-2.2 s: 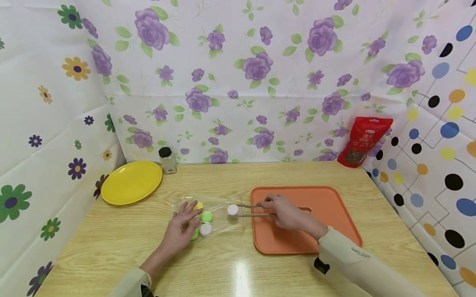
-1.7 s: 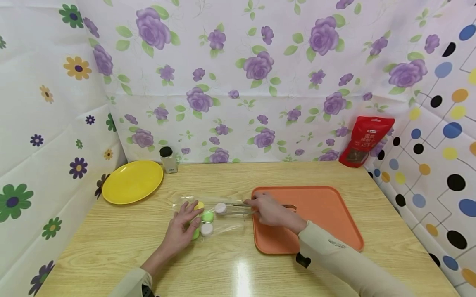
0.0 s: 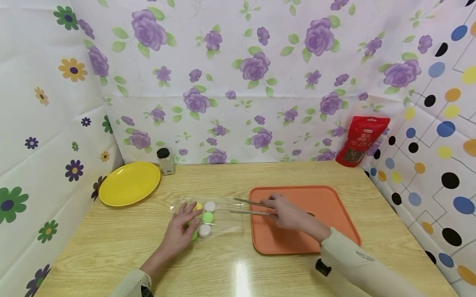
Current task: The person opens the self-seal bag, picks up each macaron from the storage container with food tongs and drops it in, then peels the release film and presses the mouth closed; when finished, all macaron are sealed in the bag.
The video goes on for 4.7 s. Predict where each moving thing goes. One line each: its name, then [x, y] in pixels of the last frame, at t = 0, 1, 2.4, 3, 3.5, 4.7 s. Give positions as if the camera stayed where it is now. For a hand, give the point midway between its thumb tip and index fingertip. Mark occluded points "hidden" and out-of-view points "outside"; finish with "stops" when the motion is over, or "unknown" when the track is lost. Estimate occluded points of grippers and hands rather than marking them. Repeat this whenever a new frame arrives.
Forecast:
metal food tongs: [272, 210] [357, 234] [381, 248] stops
right hand: [260, 208] [338, 221] [365, 230] [315, 227] [229, 235] [218, 231]

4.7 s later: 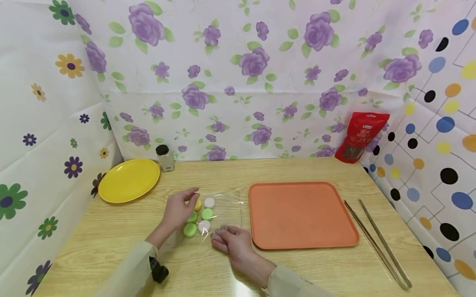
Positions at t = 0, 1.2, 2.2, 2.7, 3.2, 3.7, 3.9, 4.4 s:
clear self-seal bag of macarons: [210, 214] [213, 213] [229, 205] [245, 237] [251, 247] stops
pale pink macaron: [209, 202] [207, 203] [211, 220] [226, 257] [233, 266] stops
left hand: [198, 191] [214, 185] [196, 188] [209, 220] [219, 225] [222, 226] [224, 227] [229, 231]
right hand: [217, 228] [221, 228] [259, 187] [276, 218] [275, 212] [218, 219] [220, 219] [225, 223]

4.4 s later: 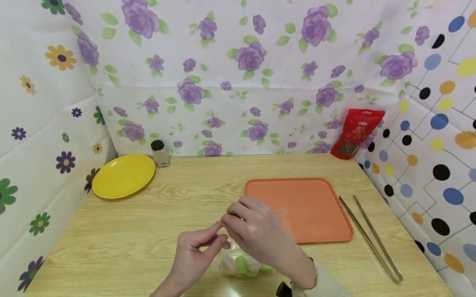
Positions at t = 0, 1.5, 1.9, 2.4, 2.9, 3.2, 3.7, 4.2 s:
left hand: [224, 227] [211, 220] stops
right hand: [220, 219] [353, 206] [358, 211] [313, 208] [281, 210] [283, 210] [282, 209] [282, 216]

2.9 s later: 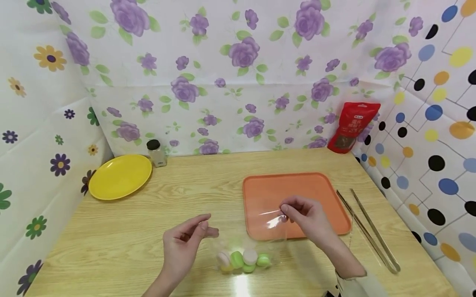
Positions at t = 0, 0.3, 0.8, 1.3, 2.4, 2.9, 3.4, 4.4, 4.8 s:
left hand: [207, 217] [207, 217] [204, 216] [206, 220] [206, 217] [212, 224] [212, 229] [206, 228] [205, 227]
right hand: [277, 206] [279, 206] [278, 205] [279, 212] [277, 208] [224, 225] [242, 224] [279, 219] [279, 220]

